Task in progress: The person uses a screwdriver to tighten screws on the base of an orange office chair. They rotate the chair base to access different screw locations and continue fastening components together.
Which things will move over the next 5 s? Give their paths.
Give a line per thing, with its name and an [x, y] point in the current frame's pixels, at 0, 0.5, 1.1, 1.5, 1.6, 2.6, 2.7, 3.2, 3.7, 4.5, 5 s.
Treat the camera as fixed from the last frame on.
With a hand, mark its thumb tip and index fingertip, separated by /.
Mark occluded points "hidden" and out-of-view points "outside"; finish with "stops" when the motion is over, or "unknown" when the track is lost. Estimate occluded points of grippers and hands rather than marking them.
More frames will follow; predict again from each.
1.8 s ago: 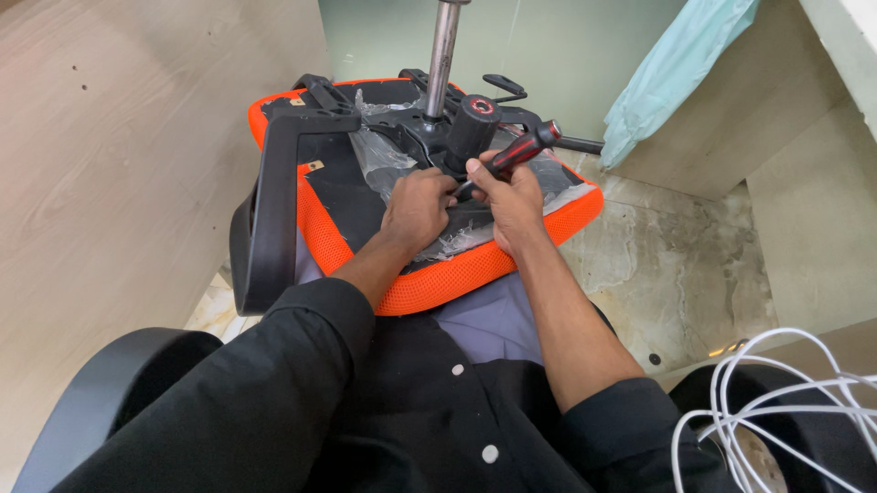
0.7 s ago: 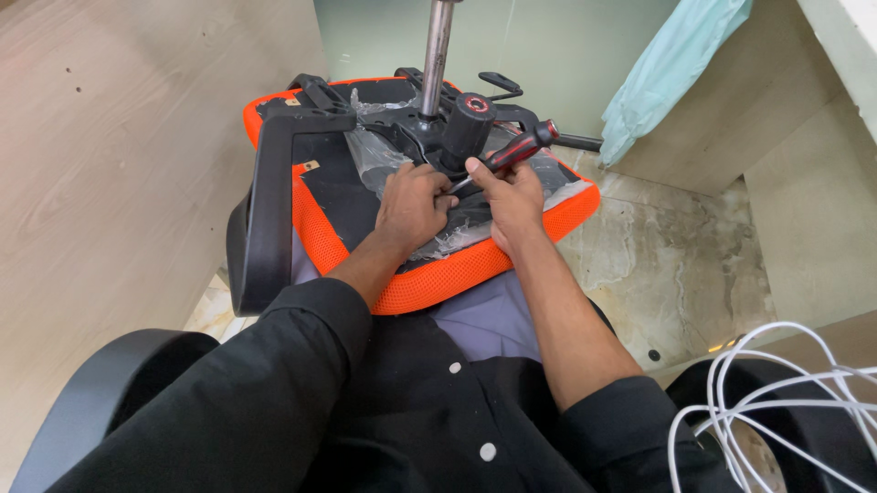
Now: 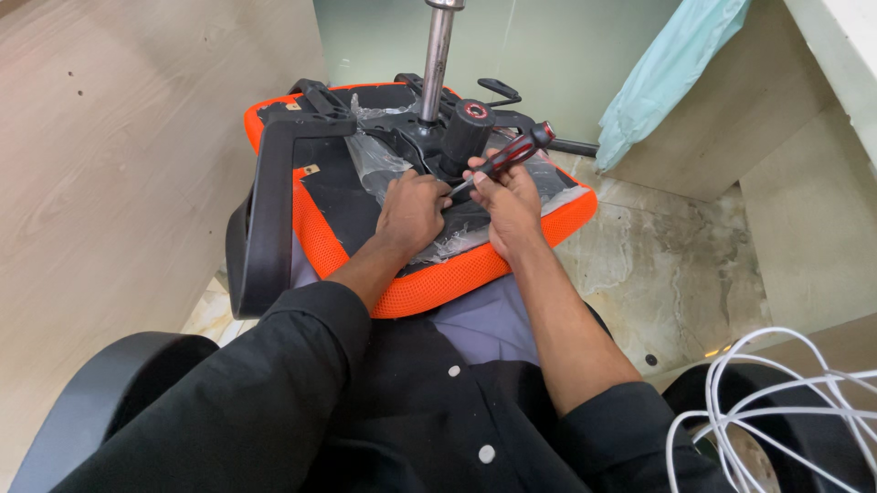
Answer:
right hand: [476, 174]/[490, 158] [478, 176]/[490, 158] [464, 169]/[471, 170] [470, 172]/[481, 164] [469, 170]/[480, 163] [475, 175]/[491, 155] stops

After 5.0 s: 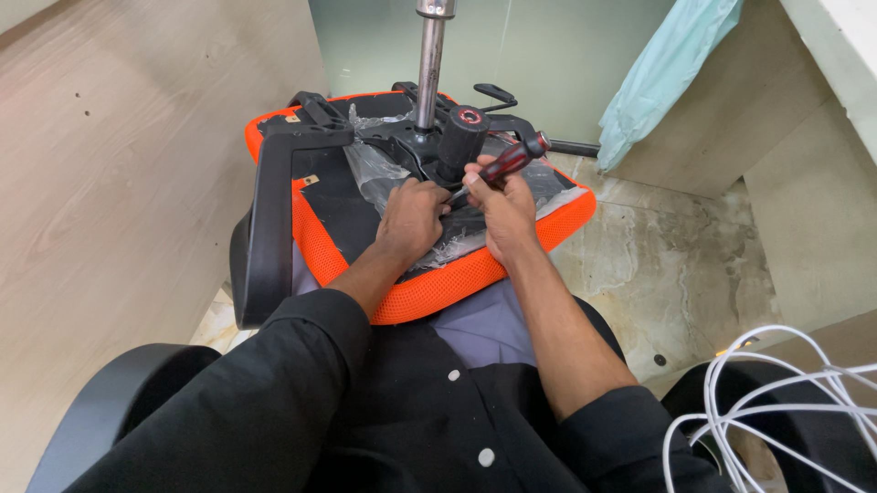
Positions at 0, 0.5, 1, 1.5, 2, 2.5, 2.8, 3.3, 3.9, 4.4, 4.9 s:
red and black screwdriver: [500, 167] [495, 160] [500, 167] [497, 164] [500, 171] [499, 168] [499, 165] [496, 164] [501, 171] [497, 163] [539, 172]
left hand: [444, 207]/[451, 202] [445, 204]/[449, 198] [446, 208]/[446, 199] [448, 208]/[443, 202] [447, 208]/[446, 202] [449, 205]/[447, 197] [449, 210]/[446, 190] [449, 206]/[447, 194] [444, 206]/[449, 201] [449, 203]/[452, 193] [456, 215]/[442, 180]
right hand: [472, 179]/[482, 162] [476, 183]/[487, 163] [474, 177]/[489, 161] [460, 176]/[475, 164] [459, 172]/[469, 174] [461, 173]/[469, 171] [459, 178]/[474, 165] [457, 177]/[470, 173] [461, 175]/[467, 170] [468, 169]/[468, 170] [530, 196]/[549, 192]

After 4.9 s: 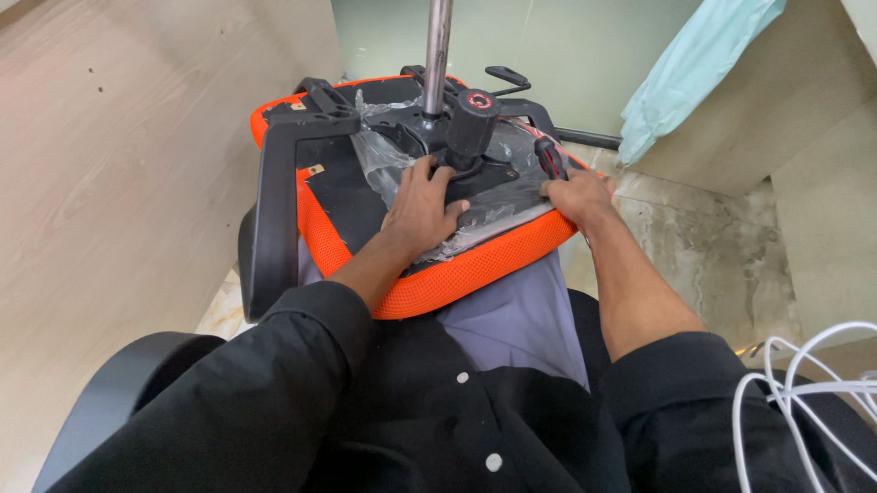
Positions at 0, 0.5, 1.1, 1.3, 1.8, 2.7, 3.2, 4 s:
red and black screwdriver: [551, 163] [507, 178] [499, 174] [530, 161] [546, 168] [540, 196] stops
orange office chair seat: [422, 175] [417, 178] [432, 174] [431, 176] [421, 175] [436, 188] [438, 181] [442, 171]
left hand: [466, 205]/[452, 169] [406, 193]/[413, 176] [460, 185]/[404, 158] [452, 193]/[406, 158] [444, 196]/[407, 155] [479, 226]/[478, 204] [469, 221]/[465, 179] [515, 187]/[520, 163]
right hand: [541, 187]/[560, 183] [520, 206]/[532, 198] [516, 210]/[527, 207] [535, 196]/[548, 181] [543, 205]/[554, 205] [546, 232]/[574, 218] stops

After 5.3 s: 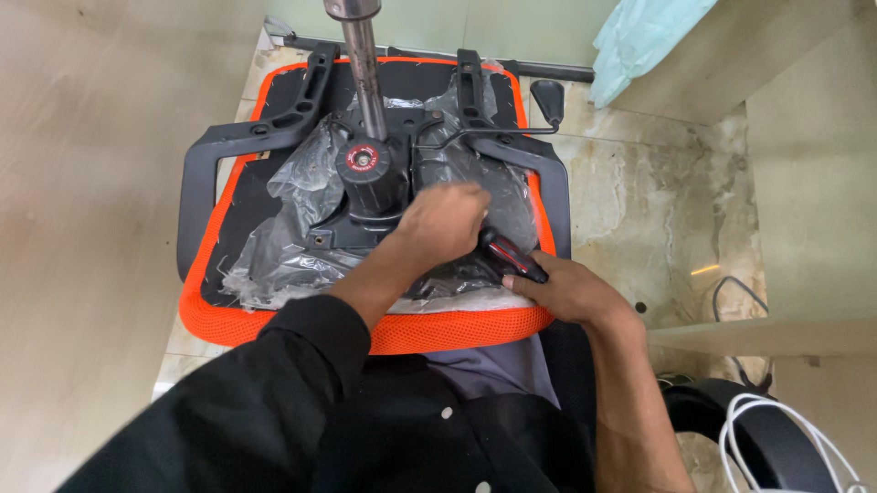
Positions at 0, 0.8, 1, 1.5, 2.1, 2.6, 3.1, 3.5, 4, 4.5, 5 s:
red and black screwdriver: [495, 246] [497, 157] [507, 169] [508, 178] [517, 179] [519, 188] [519, 191] [522, 196] [525, 197] [527, 201] [512, 183]
orange office chair seat: [378, 199] [386, 207] [391, 210] [388, 212] [388, 208] [389, 209] [385, 210] [387, 211] [387, 208] [384, 216] [387, 218]
left hand: [479, 217]/[478, 209] [451, 239]/[457, 226] [446, 249]/[455, 222] [447, 244]/[458, 233] [458, 244]/[457, 235] [461, 242]/[461, 233] [466, 242]/[459, 234] [469, 241]/[458, 231] [468, 240]/[460, 231] [465, 238]/[457, 229] [459, 232]/[461, 218]
right hand: [509, 281]/[524, 270] [500, 165]/[486, 158] [499, 179]/[491, 167] [483, 186]/[493, 174] [494, 189]/[498, 177] [495, 198]/[504, 181] [496, 199]/[501, 184] [491, 194]/[504, 192] [491, 192]/[503, 191] [494, 200]/[507, 190] [483, 199]/[491, 177]

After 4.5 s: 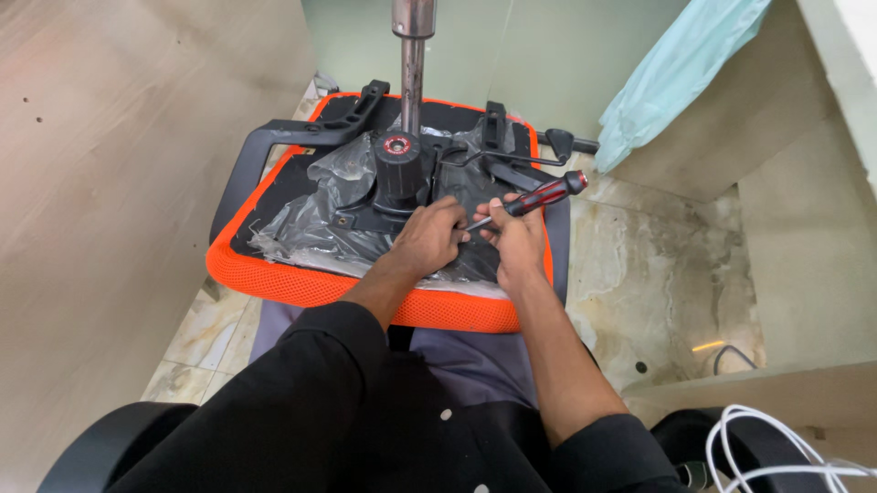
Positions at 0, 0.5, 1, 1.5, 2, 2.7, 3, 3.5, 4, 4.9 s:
red and black screwdriver: [523, 204] [510, 186] [520, 190] [517, 191] [518, 180] [513, 194] [519, 198] [520, 194] [515, 178] [518, 180]
right hand: [493, 201]/[506, 195] [484, 198]/[492, 180] [490, 204]/[500, 194] [490, 200]/[500, 190] [485, 197]/[497, 189] [474, 188]/[489, 189] [487, 203]/[497, 183] [486, 198]/[505, 181] [480, 192]/[493, 181] [480, 193]/[498, 183]

